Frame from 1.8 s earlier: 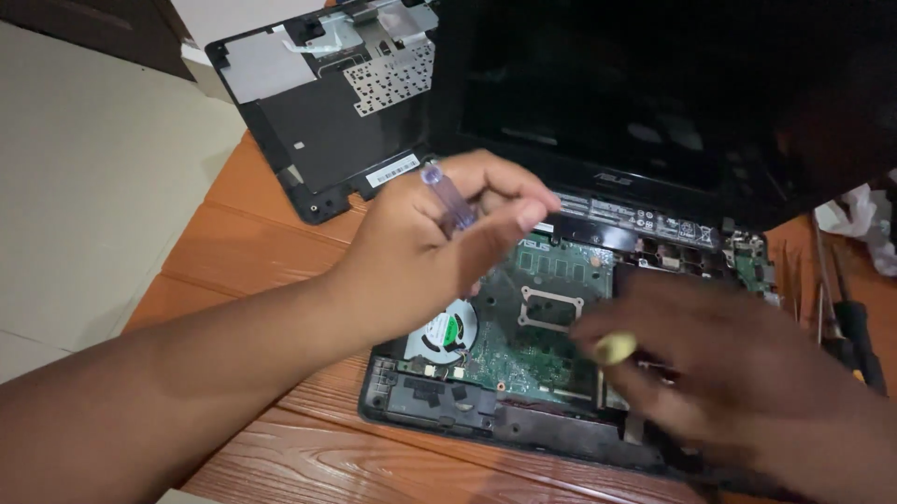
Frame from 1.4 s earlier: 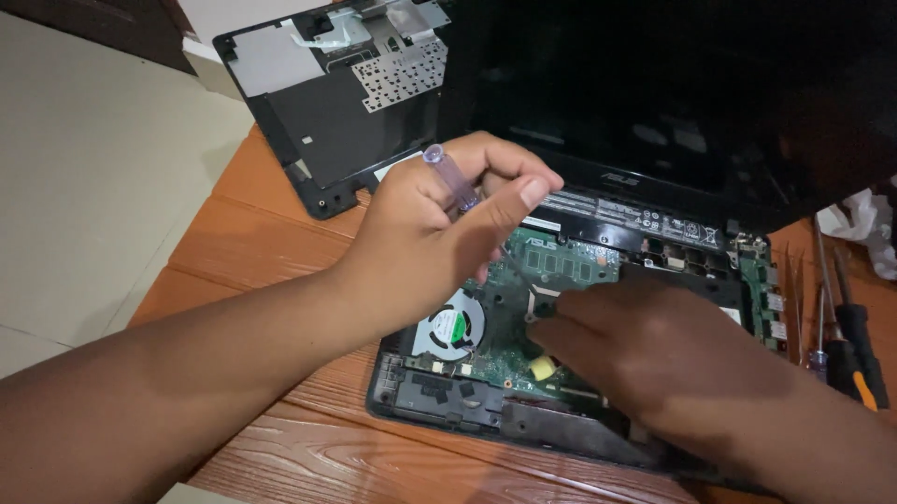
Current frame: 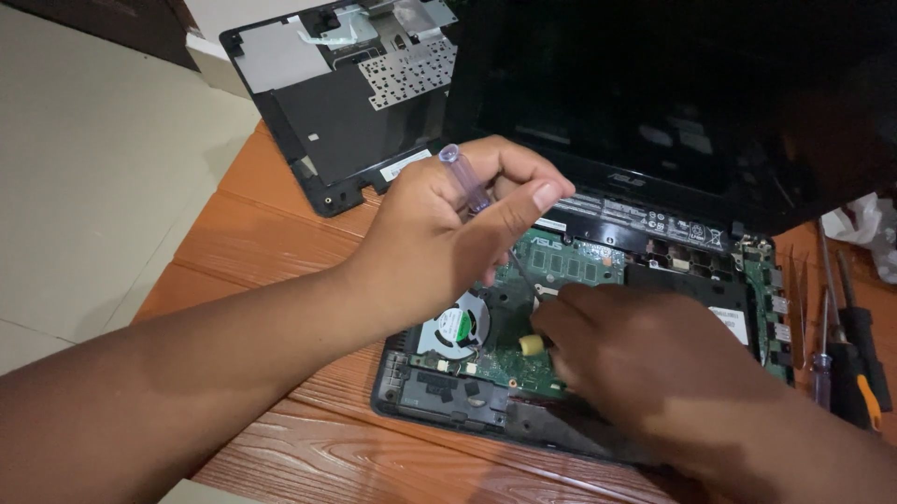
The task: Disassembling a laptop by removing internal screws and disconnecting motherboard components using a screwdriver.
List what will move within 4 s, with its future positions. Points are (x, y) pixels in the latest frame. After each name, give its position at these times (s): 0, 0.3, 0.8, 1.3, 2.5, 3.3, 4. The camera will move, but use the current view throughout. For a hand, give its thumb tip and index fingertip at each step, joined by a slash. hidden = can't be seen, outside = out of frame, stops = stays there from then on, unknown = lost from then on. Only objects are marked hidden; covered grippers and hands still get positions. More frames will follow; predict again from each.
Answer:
clear purple-handled screwdriver: (486, 210) (486, 210) (480, 207) (483, 206) (494, 208) (766, 331) (700, 401)
black screwdriver with yellow cap: (535, 342) (541, 346) (565, 314) (580, 298) outside outside (750, 378)
left hand: (550, 188)/(561, 202) (552, 187)/(563, 201) (553, 188)/(562, 202) (552, 190)/(561, 203) (505, 143)/(550, 169) (834, 345)/(807, 307) (744, 414)/(781, 394)
right hand: (558, 351)/(562, 350) (573, 367)/(563, 353) (590, 330)/(581, 319) (591, 311)/(575, 303) outside/(889, 334) outside/(893, 341) (741, 398)/(740, 336)

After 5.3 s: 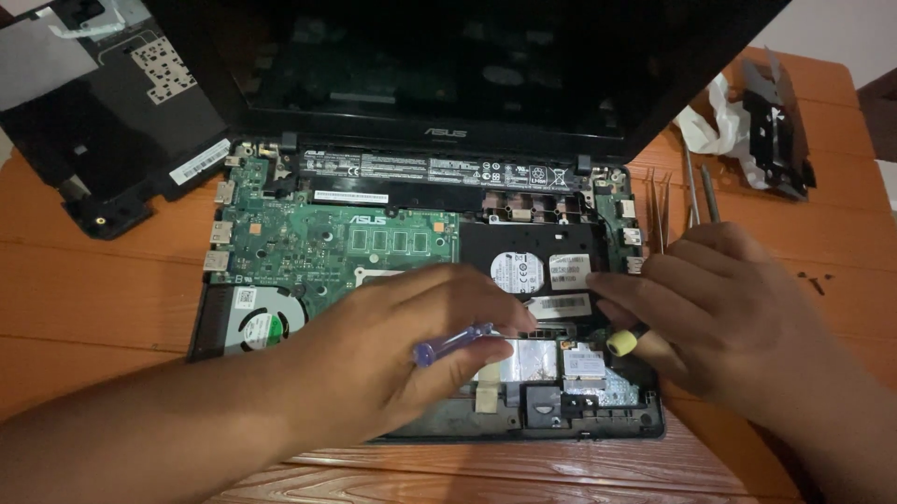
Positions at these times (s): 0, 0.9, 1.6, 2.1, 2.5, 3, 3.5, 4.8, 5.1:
clear purple-handled screwdriver: (476, 333) (466, 328) (451, 344) (449, 337) (457, 339) (460, 344) (462, 345) (444, 356) (446, 354)
black screwdriver with yellow cap: (634, 333) (627, 349) (669, 340) (643, 342) (623, 336) (719, 332) (721, 307) (736, 303) (733, 305)
black hard drive cover sheet with barcode labels: (535, 274) (534, 274) (537, 265) (531, 259) (529, 256) (535, 266) stops
left hand: (496, 352)/(526, 320) (493, 347)/(519, 316) (485, 360)/(509, 333) (481, 351)/(514, 327) (494, 358)/(522, 326) (495, 358)/(521, 332) (497, 359)/(526, 335) (481, 372)/(510, 346) (486, 365)/(510, 344)
right hand: (632, 307)/(601, 286) (623, 309)/(585, 298) (600, 291)/(647, 296) (631, 287)/(599, 258) (614, 312)/(596, 259) (681, 333)/(668, 298) (684, 297)/(662, 319) (749, 250)/(704, 298) (747, 252)/(705, 298)

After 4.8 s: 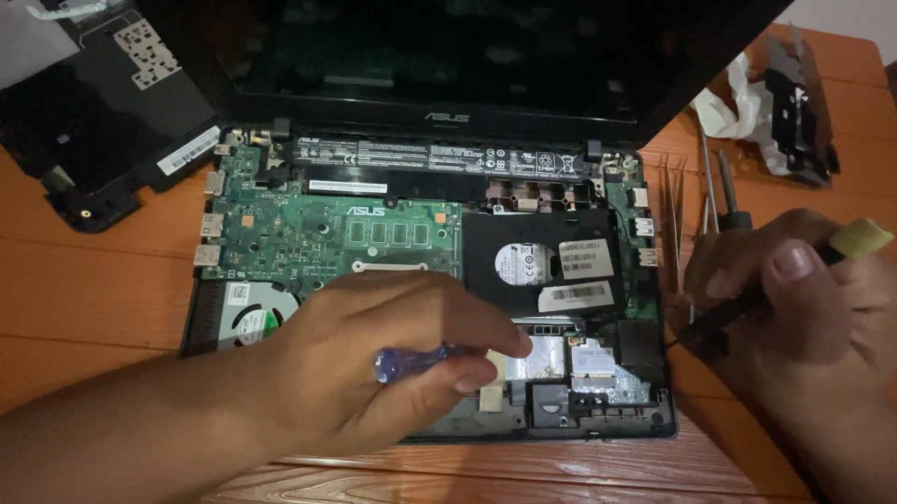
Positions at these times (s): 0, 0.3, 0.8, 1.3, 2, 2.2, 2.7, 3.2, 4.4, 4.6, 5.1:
clear purple-handled screwdriver: (442, 354) (444, 352) (447, 352) (449, 357) (455, 372) (453, 357) (447, 350) (435, 329) (439, 330) stops
black screwdriver with yellow cap: (757, 297) (753, 298) (646, 383) (639, 379) (690, 355) (681, 347) (675, 361) (676, 358) (654, 348) (671, 352) (663, 357)
left hand: (481, 372)/(513, 344) (487, 364)/(513, 342) (489, 367)/(516, 341) (491, 378)/(521, 349) (501, 398)/(532, 363) (500, 378)/(528, 350) (492, 365)/(519, 339) (482, 342)/(510, 312) (481, 349)/(510, 318) (486, 347)/(511, 322) (491, 352)/(514, 324)
right hand: (774, 239)/(721, 291) (772, 241)/(721, 291) (625, 384)/(592, 368) (613, 370)/(590, 370) (652, 337)/(624, 346) (655, 329)/(633, 334) (647, 355)/(618, 327) (651, 353)/(622, 338) (632, 333)/(609, 334) (645, 340)/(616, 339) (634, 340)/(614, 349)

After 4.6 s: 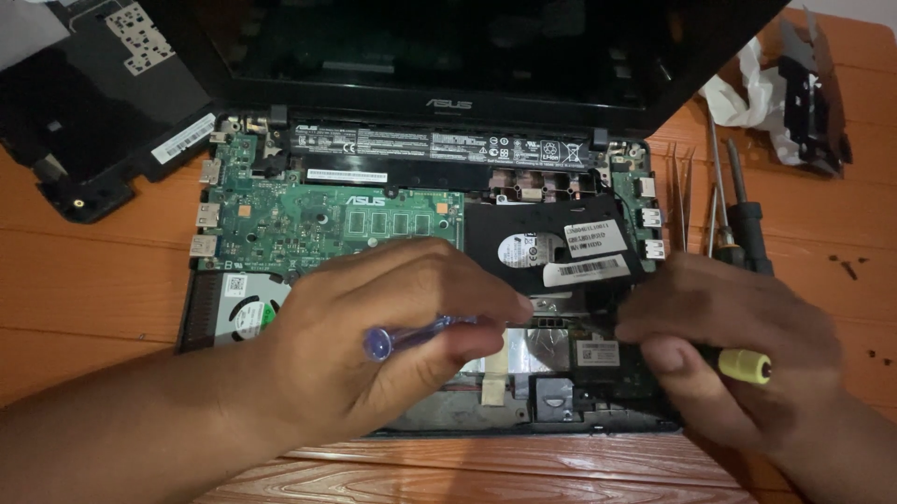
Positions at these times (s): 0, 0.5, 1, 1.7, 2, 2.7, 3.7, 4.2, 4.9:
clear purple-handled screwdriver: (440, 325) (446, 327) (448, 330) (471, 359) (472, 357) (476, 351) (451, 343) stops
black screwdriver with yellow cap: (680, 346) (672, 352) (638, 324) (649, 310) (639, 314) (642, 312) (677, 328) (677, 328) (647, 330)
left hand: (490, 341)/(515, 315) (494, 346)/(519, 317) (498, 351)/(522, 323) (508, 392)/(543, 354) (509, 391)/(545, 348) (510, 387)/(543, 341) (493, 362)/(516, 339) stops
right hand: (654, 334)/(622, 333) (642, 334)/(621, 343) (592, 336)/(612, 303) (623, 317)/(615, 306) (611, 323)/(612, 302) (617, 321)/(617, 306) (650, 331)/(639, 309) (648, 328)/(643, 313) (622, 332)/(617, 306)

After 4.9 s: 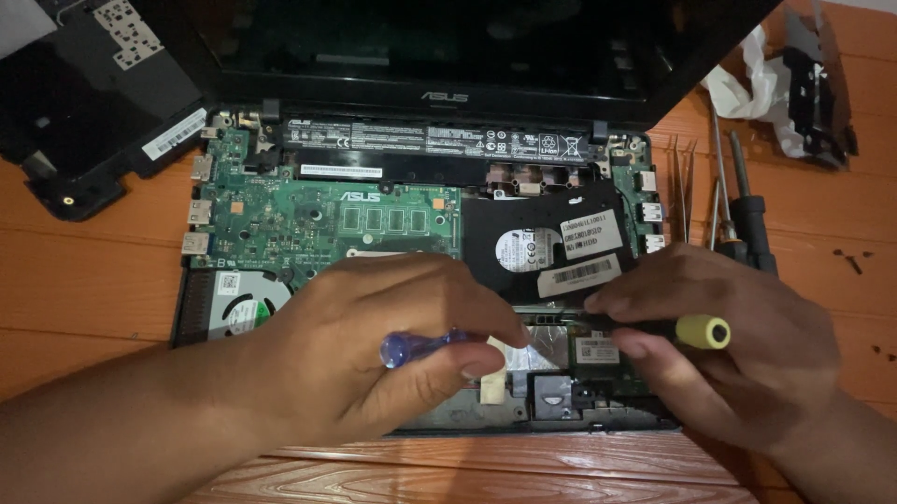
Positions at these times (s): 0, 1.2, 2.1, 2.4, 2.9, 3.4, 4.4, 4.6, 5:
clear purple-handled screwdriver: (448, 339) (334, 308) (70, 126) (104, 133) outside (22, 123) (95, 221) (25, 100) (100, 175)
black screwdriver with yellow cap: (648, 328) (703, 319) (633, 238) (568, 203) (525, 248) (478, 297) (386, 285) (394, 239) (382, 282)
black hard drive cover sheet with barcode labels: (545, 248) (523, 240) stops
left hand: (492, 358)/(517, 336) (373, 323)/(471, 301) outside/(94, 12) (2, 32)/(167, 57) outside/(103, 139) outside/(140, 186) outside/(243, 188) outside/(173, 189) (98, 167)/(133, 235)
right hand: (622, 329)/(617, 303) (672, 325)/(658, 299) (579, 232)/(575, 261) (589, 196)/(579, 192) unknown

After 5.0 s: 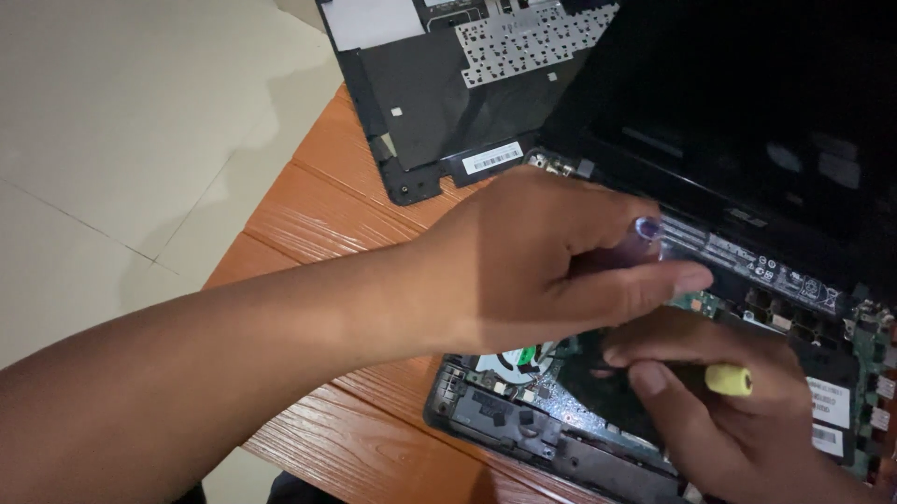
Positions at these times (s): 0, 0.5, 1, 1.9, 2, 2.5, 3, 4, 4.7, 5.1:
clear purple-handled screwdriver: (617, 256) (614, 247) (609, 239) (608, 238) (608, 238) (612, 247) stops
black screwdriver with yellow cap: (666, 367) (665, 390) (653, 401) (652, 397) (652, 396) (652, 393) (653, 394) (653, 395) (653, 394) (653, 388)
left hand: (689, 282)/(578, 291) (689, 260)/(575, 277) (681, 251)/(574, 273) (682, 249)/(566, 273) (681, 252)/(566, 273) (683, 262)/(576, 278) (682, 263)/(576, 276) (682, 263)/(574, 280) (678, 266)/(575, 281) (677, 264)/(577, 272)
right hand: (644, 361)/(616, 352) (631, 382)/(601, 366) (622, 389)/(592, 376) (620, 386)/(592, 369) (620, 387)/(592, 368) (621, 383)/(591, 369) (622, 383)/(592, 366) (623, 385)/(591, 365) (620, 382)/(590, 363) (625, 379)/(594, 357)

